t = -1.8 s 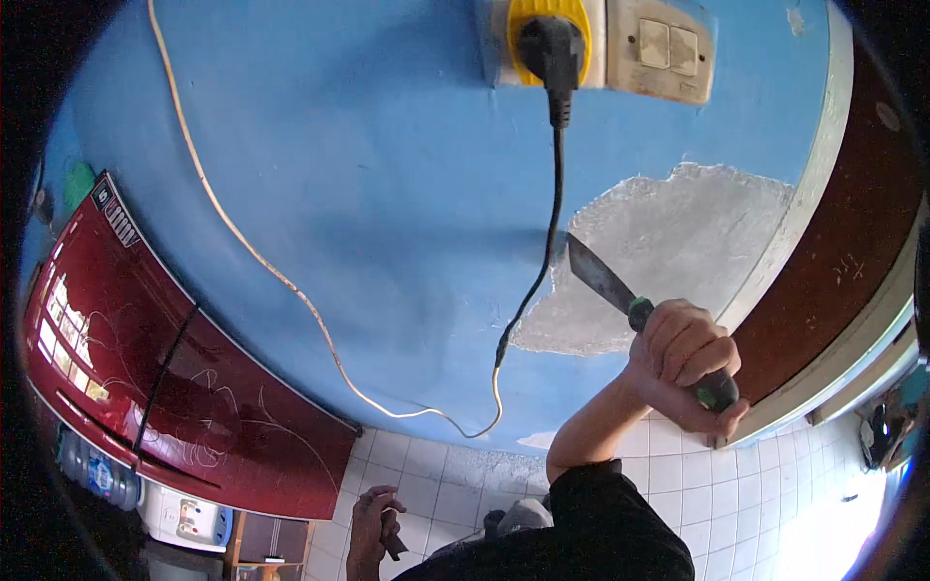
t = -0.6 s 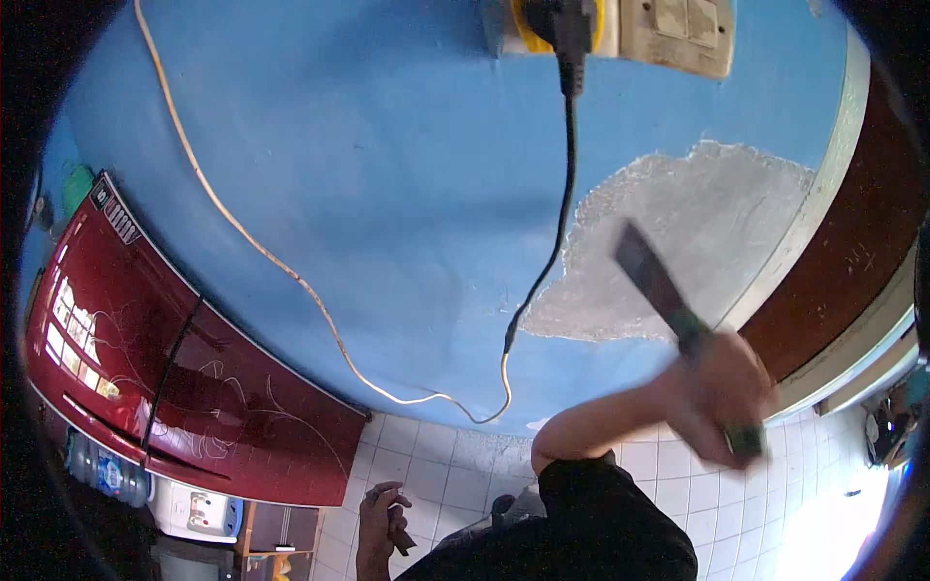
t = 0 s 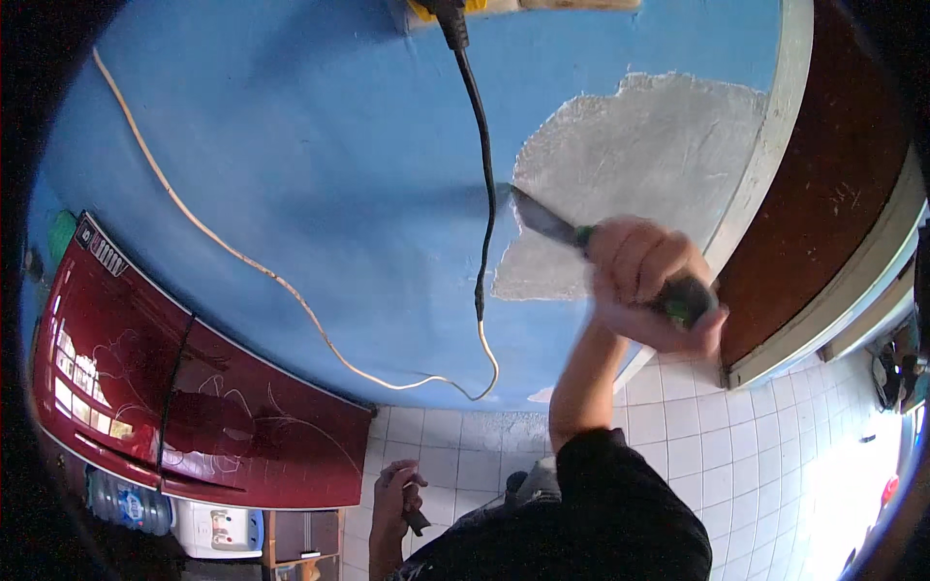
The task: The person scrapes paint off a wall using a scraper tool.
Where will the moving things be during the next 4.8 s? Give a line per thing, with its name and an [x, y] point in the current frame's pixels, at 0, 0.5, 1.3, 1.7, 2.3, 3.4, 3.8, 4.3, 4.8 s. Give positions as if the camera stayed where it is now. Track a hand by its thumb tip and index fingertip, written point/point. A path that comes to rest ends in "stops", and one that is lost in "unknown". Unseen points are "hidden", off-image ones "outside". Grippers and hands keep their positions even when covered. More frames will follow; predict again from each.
green-handled paint scraper: [589, 240] [657, 277] [602, 260] [611, 293] [624, 293] [595, 279] [634, 304] [552, 422] [621, 390]
small dark vape-like stick: [416, 519] [410, 528] [405, 535] [408, 533] [407, 533] [410, 535] [404, 536] [416, 516] [505, 444]
left hand: [410, 468]/[413, 463] [403, 482]/[407, 475] [394, 488]/[398, 482] [398, 486]/[401, 480] [399, 486]/[403, 480] [397, 488]/[402, 483] [392, 492]/[395, 485] [420, 469]/[423, 464] [525, 442]/[533, 432]
right hand: [758, 380]/[679, 321] [764, 414]/[698, 350] [730, 378]/[673, 338] [669, 346]/[597, 311] [720, 450]/[646, 371] [709, 425]/[646, 367] [688, 370]/[617, 328] [533, 403]/[535, 420] [657, 430]/[649, 411]

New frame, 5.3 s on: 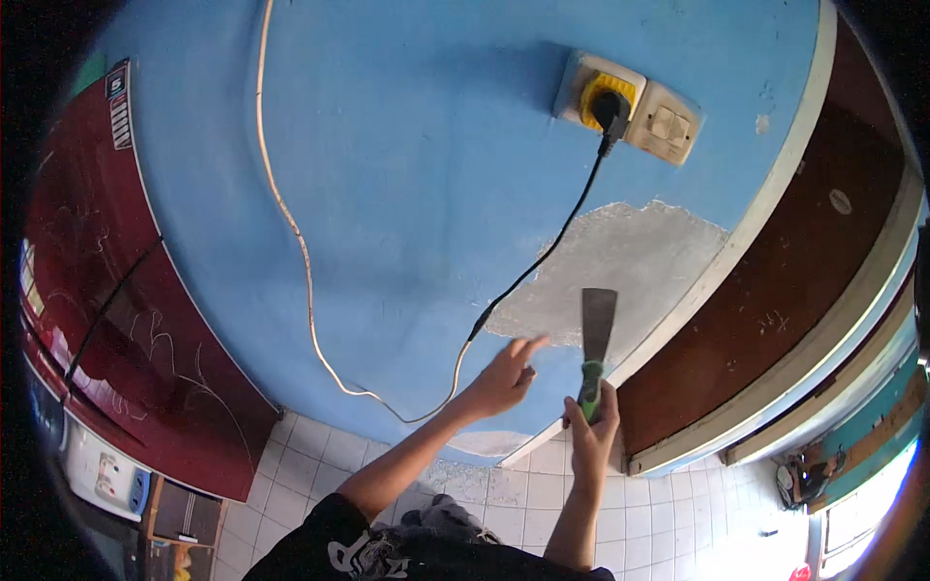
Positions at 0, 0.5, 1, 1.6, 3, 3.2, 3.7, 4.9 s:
green-handled paint scraper: [593, 366] [545, 292] [542, 336] [519, 343] [548, 330] [547, 343] [553, 345] [561, 329]
small dark vape-like stick: [525, 373] [446, 327] [481, 339] [483, 366] [520, 318] [517, 333] [522, 332] [536, 318]
black and white power cord: [478, 327] [423, 296] [463, 308] [464, 318] stops
left hand: [530, 367]/[544, 341] [460, 318]/[462, 279] [491, 329]/[491, 298] [513, 346]/[517, 341] [539, 293]/[542, 298] [535, 313]/[538, 317] [541, 312]/[544, 317] [547, 300]/[550, 305]
right hand: [568, 400]/[587, 380] [544, 313]/[529, 316] [539, 340]/[524, 341] [516, 349]/[499, 358] [562, 345]/[525, 343] [563, 361]/[527, 359] [574, 360]/[543, 354] [578, 342]/[544, 338]

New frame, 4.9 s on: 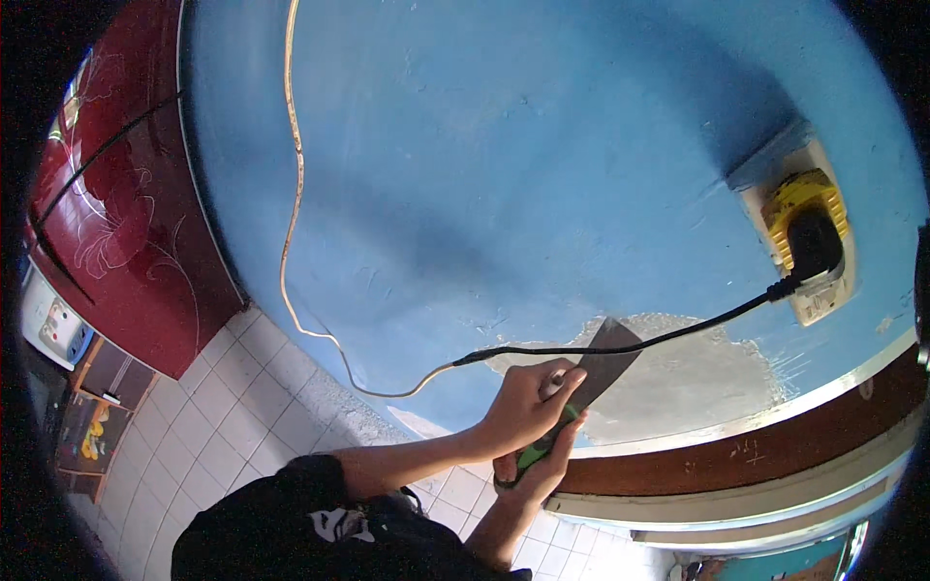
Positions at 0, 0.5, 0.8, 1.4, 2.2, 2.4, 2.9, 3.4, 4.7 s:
green-handled paint scraper: [573, 407] [574, 411] [579, 410] [572, 429] [567, 418] [579, 391] [604, 381] [594, 390] [581, 421]
small dark vape-like stick: [552, 385] [554, 389] [558, 386] [551, 405] [546, 391] [564, 356] [586, 341] [576, 351] [557, 387]
left hand: [577, 374]/[574, 375] [580, 387]/[575, 386] [589, 372]/[582, 378] [582, 395]/[576, 396] [581, 388]/[569, 392] [595, 363]/[576, 374] [626, 343]/[588, 368] [619, 357]/[591, 372] [603, 367]/[579, 391]
right hand: [582, 424]/[548, 401] [581, 433]/[548, 414] [594, 423]/[557, 406] [586, 436]/[548, 423] [579, 434]/[537, 418] [594, 416]/[544, 407] [618, 405]/[565, 389] [618, 412]/[565, 396] [604, 428]/[559, 424]

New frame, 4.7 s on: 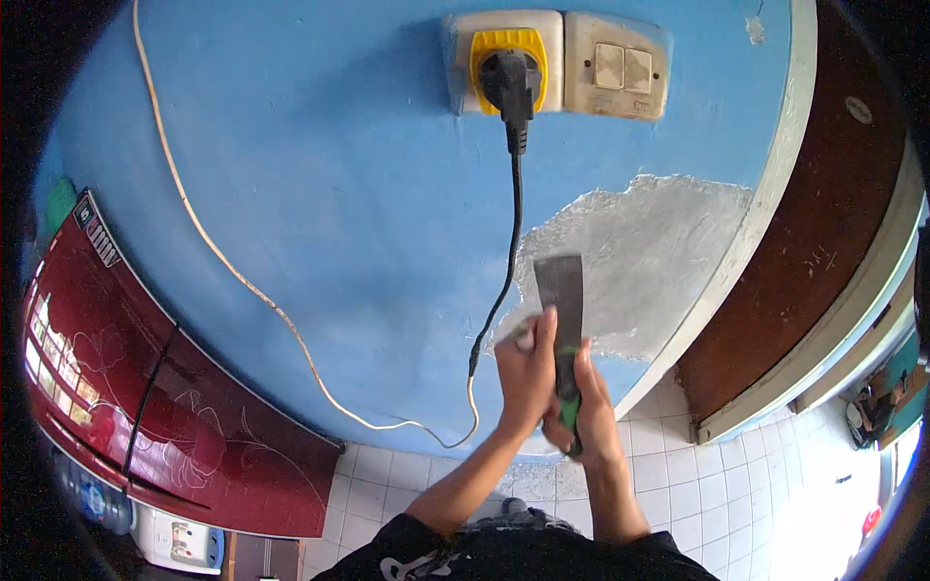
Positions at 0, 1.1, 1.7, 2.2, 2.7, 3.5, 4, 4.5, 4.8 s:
green-handled paint scraper: [567, 352] [575, 342] [568, 293] [574, 291] [592, 344] [590, 317] [584, 356] [603, 366] [588, 365]
small dark vape-like stick: [525, 338] [527, 332] [512, 278] [518, 275] [547, 330] [543, 304] [540, 341] [502, 348] [434, 363]
black and white power cord: [474, 360] [474, 360] [474, 360] [474, 360] [474, 360] [474, 360] [474, 360] [474, 360] [443, 313]
left hand: [545, 299]/[550, 329] [553, 295]/[562, 333] [542, 252]/[562, 287] [548, 246]/[565, 281] [570, 290]/[585, 316] [582, 280]/[588, 302] [565, 299]/[573, 322] [520, 321]/[531, 313] [454, 334]/[461, 313]
right hand: [592, 344]/[553, 365] [603, 335]/[565, 351] [600, 303]/[560, 342] [601, 298]/[563, 335] [624, 333]/[589, 395] [628, 322]/[591, 368] [612, 338]/[573, 367] [620, 370]/[597, 367] [592, 388]/[603, 350]

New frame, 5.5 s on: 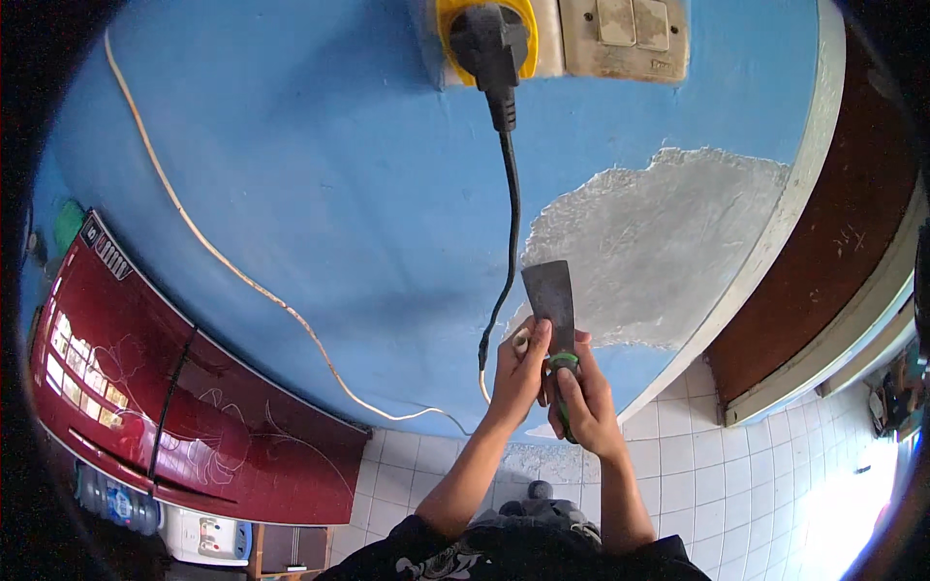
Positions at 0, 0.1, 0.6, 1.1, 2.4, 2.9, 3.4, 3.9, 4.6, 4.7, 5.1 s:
green-handled paint scraper: [561, 353] [557, 353] [547, 357] [548, 342] [528, 332] [534, 326] [536, 444] [579, 562] outside outside outside
small dark vape-like stick: [520, 344] [518, 344] [512, 348] [512, 329] [496, 308] [508, 293] [492, 413] [439, 518] hidden hidden hidden
left hand: [546, 323]/[564, 324] [542, 322]/[562, 328] [535, 322]/[543, 346] [539, 305]/[539, 335] [527, 287]/[517, 323] [533, 275]/[520, 303] [508, 409]/[512, 419] [448, 517]/[452, 521] outside outside outside
right hand: [564, 372]/[558, 344] [556, 375]/[553, 345] [544, 374]/[546, 345] [549, 361]/[545, 332] [516, 358]/[521, 324] [519, 341]/[518, 315] [536, 452]/[531, 451] [566, 573]/[579, 556] outside outside outside

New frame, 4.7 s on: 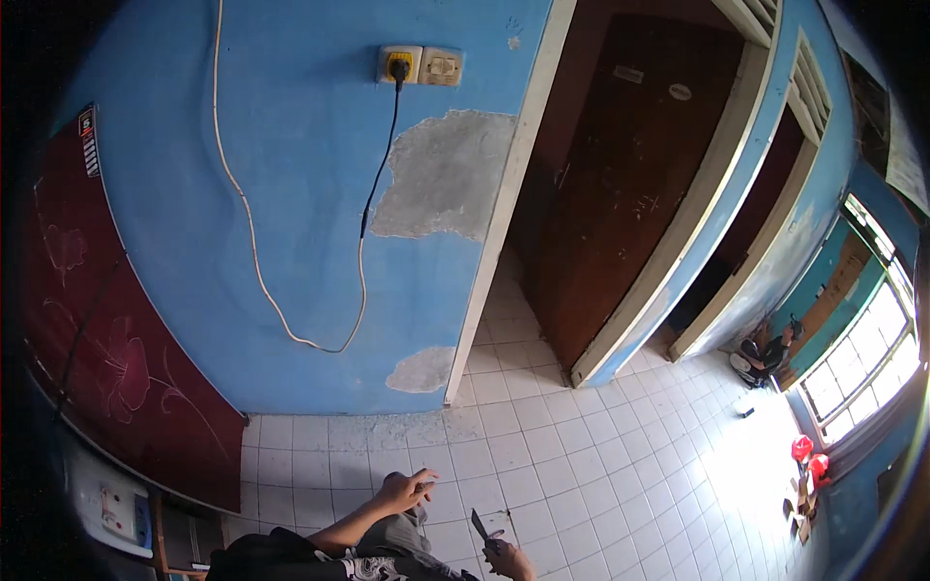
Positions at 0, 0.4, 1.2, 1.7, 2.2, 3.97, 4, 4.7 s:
green-handled paint scraper: [488, 542] [487, 550] [463, 517] [461, 520] [483, 408] [537, 170] stops
small dark vape-like stick: hidden hidden [440, 466] [435, 471] [342, 429] [332, 306] [331, 307] [300, 298]
left hand: [434, 487]/[437, 478] [435, 485]/[435, 484] [454, 467]/[455, 466] [450, 469]/[446, 468] [356, 425]/[354, 425] [343, 301]/[348, 303] [342, 302]/[347, 304] [319, 290]/[324, 292]
right hand: [476, 558]/[484, 546] [474, 560]/[480, 555] [455, 537]/[465, 518] [452, 540]/[462, 519] [484, 426]/[496, 406] [535, 176]/[546, 168] stops

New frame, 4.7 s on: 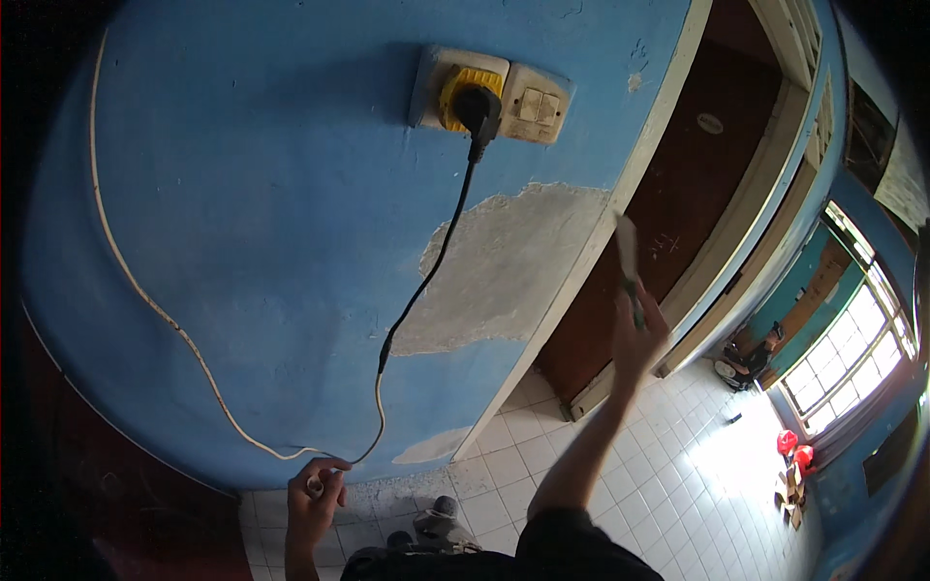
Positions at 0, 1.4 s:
green-handled paint scraper: [631, 282] [633, 250]
small dark vape-like stick: [315, 487] [370, 488]
left hand: [339, 471]/[345, 468] [387, 479]/[393, 476]

